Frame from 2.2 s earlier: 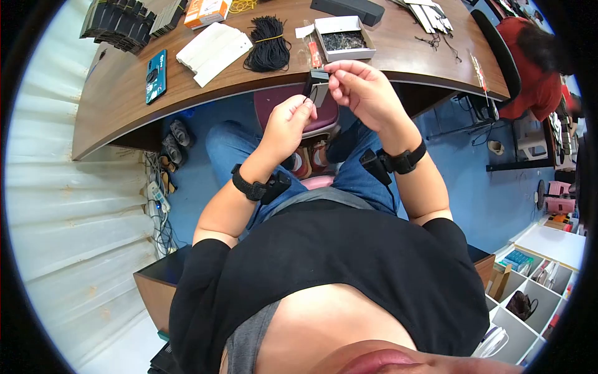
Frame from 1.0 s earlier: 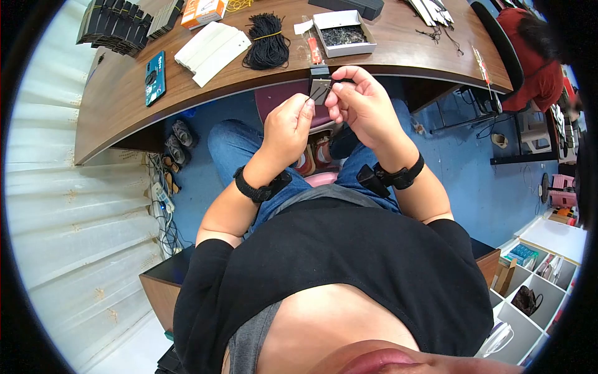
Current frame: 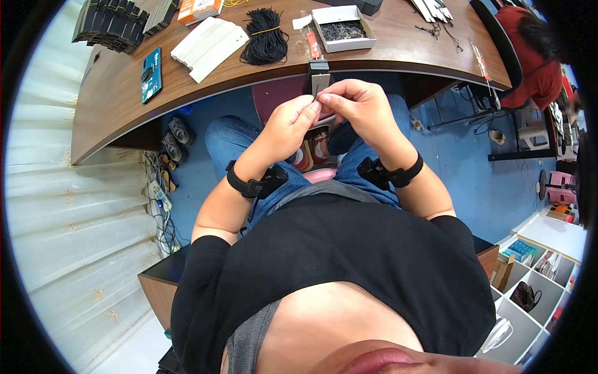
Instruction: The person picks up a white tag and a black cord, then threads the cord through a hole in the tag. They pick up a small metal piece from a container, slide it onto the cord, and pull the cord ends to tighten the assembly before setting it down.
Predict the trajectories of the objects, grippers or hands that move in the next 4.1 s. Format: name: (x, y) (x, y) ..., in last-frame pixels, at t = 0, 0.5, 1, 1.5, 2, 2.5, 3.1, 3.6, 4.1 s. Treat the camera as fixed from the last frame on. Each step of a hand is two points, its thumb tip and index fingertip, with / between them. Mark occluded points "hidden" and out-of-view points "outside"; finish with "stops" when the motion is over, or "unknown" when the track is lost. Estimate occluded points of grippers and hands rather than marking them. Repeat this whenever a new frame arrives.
black cord: (316, 99) (320, 102) (323, 116) (321, 106) (324, 111) (314, 113) (325, 113) (318, 107) (321, 101)
left hand: (318, 106)/(316, 120) (316, 114)/(311, 127) (320, 124)/(309, 128) (312, 107)/(311, 115) (318, 110)/(323, 112) (323, 117)/(322, 113) (323, 115)/(323, 112) (320, 110)/(319, 107) (314, 100)/(317, 100)
right hand: (323, 97)/(321, 97) (332, 98)/(316, 80) (335, 118)/(332, 109) (338, 113)/(337, 108) (333, 126)/(332, 122) (329, 117)/(333, 113) (329, 109)/(327, 121) (327, 106)/(329, 113) (328, 104)/(330, 100)

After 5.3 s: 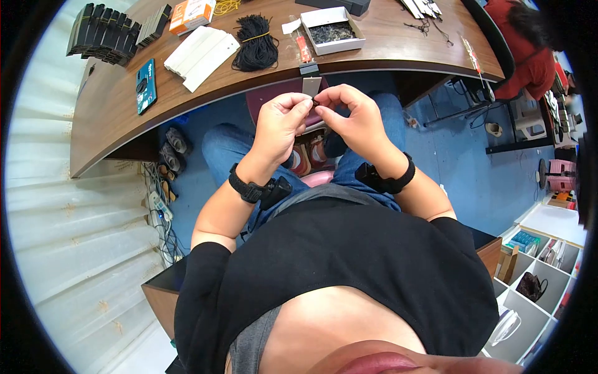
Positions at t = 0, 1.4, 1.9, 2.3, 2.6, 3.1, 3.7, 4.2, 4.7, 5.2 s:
black cord: (313, 99) (320, 108) (316, 112) (314, 117) (313, 94) (313, 98) (314, 89) (312, 83) (311, 87) (310, 88)
left hand: (309, 102)/(314, 100) (314, 110)/(316, 109) (309, 112)/(312, 115) (314, 119)/(311, 124) (291, 90)/(299, 91) (308, 102)/(308, 100) (314, 96)/(315, 94) stops
right hand: (319, 112)/(322, 102) (328, 111)/(328, 111) (321, 116)/(324, 110) (313, 129)/(311, 111) (321, 100)/(323, 100) (320, 98)/(318, 99) (319, 99)/(319, 104) (323, 78)/(318, 70) (318, 84)/(313, 74) (319, 86)/(313, 75)

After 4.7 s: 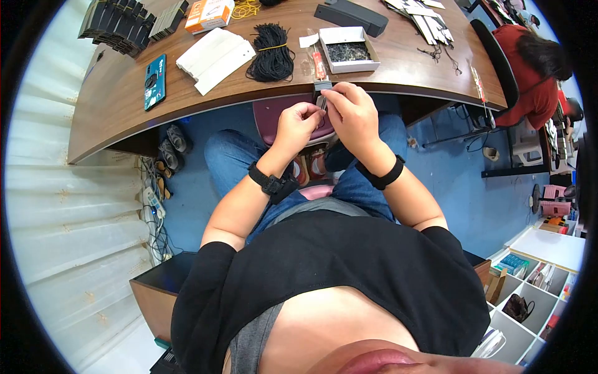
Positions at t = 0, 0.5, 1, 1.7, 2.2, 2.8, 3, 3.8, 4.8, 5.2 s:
white paper tag: (321, 102) (319, 103) (319, 116) (319, 122) (310, 141) (320, 150) (313, 153) (329, 152) (320, 158) (328, 151)
black cord: (323, 105) (322, 106) (320, 114) (327, 109) (333, 119) (342, 134) (341, 129) (341, 135) (380, 105) (350, 144)
left hand: (322, 113)/(323, 114) (322, 113)/(323, 115) (318, 118)/(322, 119) (312, 126)/(313, 127) (312, 128)/(318, 131) (331, 158)/(338, 144) (326, 144)/(330, 141) (337, 141)/(340, 133) (330, 149)/(334, 114) (331, 152)/(338, 111)
right hand: (331, 103)/(328, 93) (332, 105)/(328, 94) (330, 114)/(330, 108) (339, 100)/(336, 105) (315, 144)/(311, 125) (335, 131)/(329, 142) (350, 118)/(346, 112) (348, 135)/(347, 131) (376, 106)/(379, 109) (370, 108)/(364, 114)

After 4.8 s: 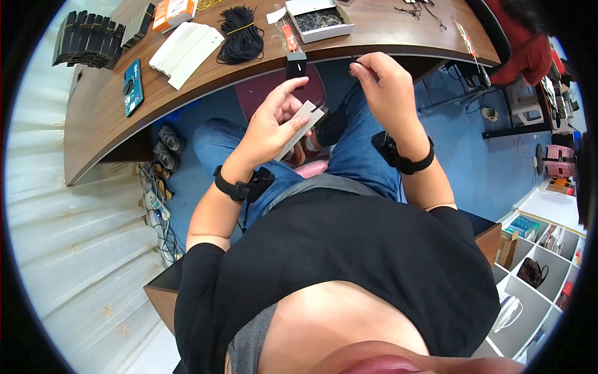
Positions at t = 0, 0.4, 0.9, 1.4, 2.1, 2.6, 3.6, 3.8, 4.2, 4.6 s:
white paper tag: (298, 130) (306, 122) (357, 1) outside hidden hidden hidden hidden hidden hidden
white paper tag: hidden hidden hidden hidden (230, 68) (300, 90) (298, 74) stops
black cord: (353, 64) (326, 111) (374, 47) (410, 2) hidden hidden hidden hidden hidden hidden
black cord: hidden hidden hidden (255, 73) hidden hidden (273, 102) (282, 104) (295, 87) (301, 93)
left hand: (309, 119)/(308, 83) (312, 123)/(313, 79) (255, 71)/(251, 55) (251, 81)/(249, 77) (207, 92)/(204, 88) (289, 107)/(287, 98) (262, 78)/(281, 77) (269, 79)/(286, 79) (293, 88)/(302, 100) (305, 97)/(315, 108)
right hand: (351, 67)/(356, 70) (345, 70)/(339, 77) (399, 7)/(393, 8) (267, 72)/(260, 57) (286, 95)/(284, 83) (305, 85)/(309, 88) (288, 122)/(291, 121) (298, 133)/(301, 130) (304, 109)/(304, 107) (313, 85)/(311, 85)

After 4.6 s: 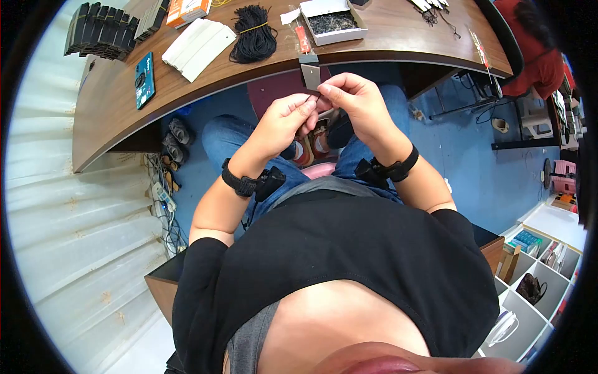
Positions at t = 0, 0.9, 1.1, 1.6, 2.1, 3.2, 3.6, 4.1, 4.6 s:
black cord: (311, 96) (311, 95) (311, 95) (310, 95) (311, 83) (300, 84) (306, 81) (308, 86) (301, 85)
small metal pin: hidden hidden hidden hidden hidden (335, 12) (313, 71) (312, 85) (313, 81)
left hand: (315, 101)/(325, 112) (312, 109)/(319, 123) (311, 110)/(319, 124) (305, 109)/(318, 102) (308, 92)/(316, 102) (294, 86)/(303, 90) (303, 91)/(309, 88) (307, 95)/(314, 92) (299, 93)/(307, 94)
right hand: (324, 89)/(322, 89) (318, 93)/(306, 98) (321, 88)/(307, 91) (315, 99)/(303, 97) (316, 78)/(303, 85) (336, 12)/(338, 14) (326, 68)/(317, 71) (320, 84)/(314, 83) (318, 87)/(317, 81)

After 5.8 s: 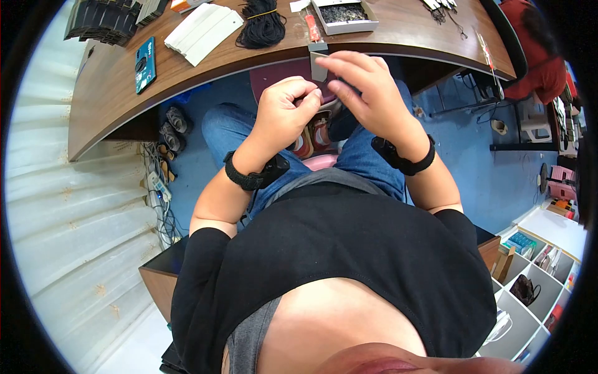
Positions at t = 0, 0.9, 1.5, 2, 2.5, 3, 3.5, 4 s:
black cord: (306, 94) (328, 88) (316, 98) (317, 100) (324, 101) (313, 93) (322, 93) (325, 85)
left hand: (316, 94)/(318, 99) (320, 91)/(326, 92) (324, 111)/(323, 103) (324, 109)/(322, 102) (323, 105)/(325, 98) (318, 99)/(318, 92) (316, 93)/(322, 93) (319, 90)/(324, 85)
right hand: (334, 80)/(329, 68) (330, 104)/(331, 101) (332, 99)/(333, 97) (335, 106)/(337, 100) (335, 94)/(335, 105) (327, 98)/(329, 94) (331, 93)/(333, 89) (335, 91)/(336, 83)

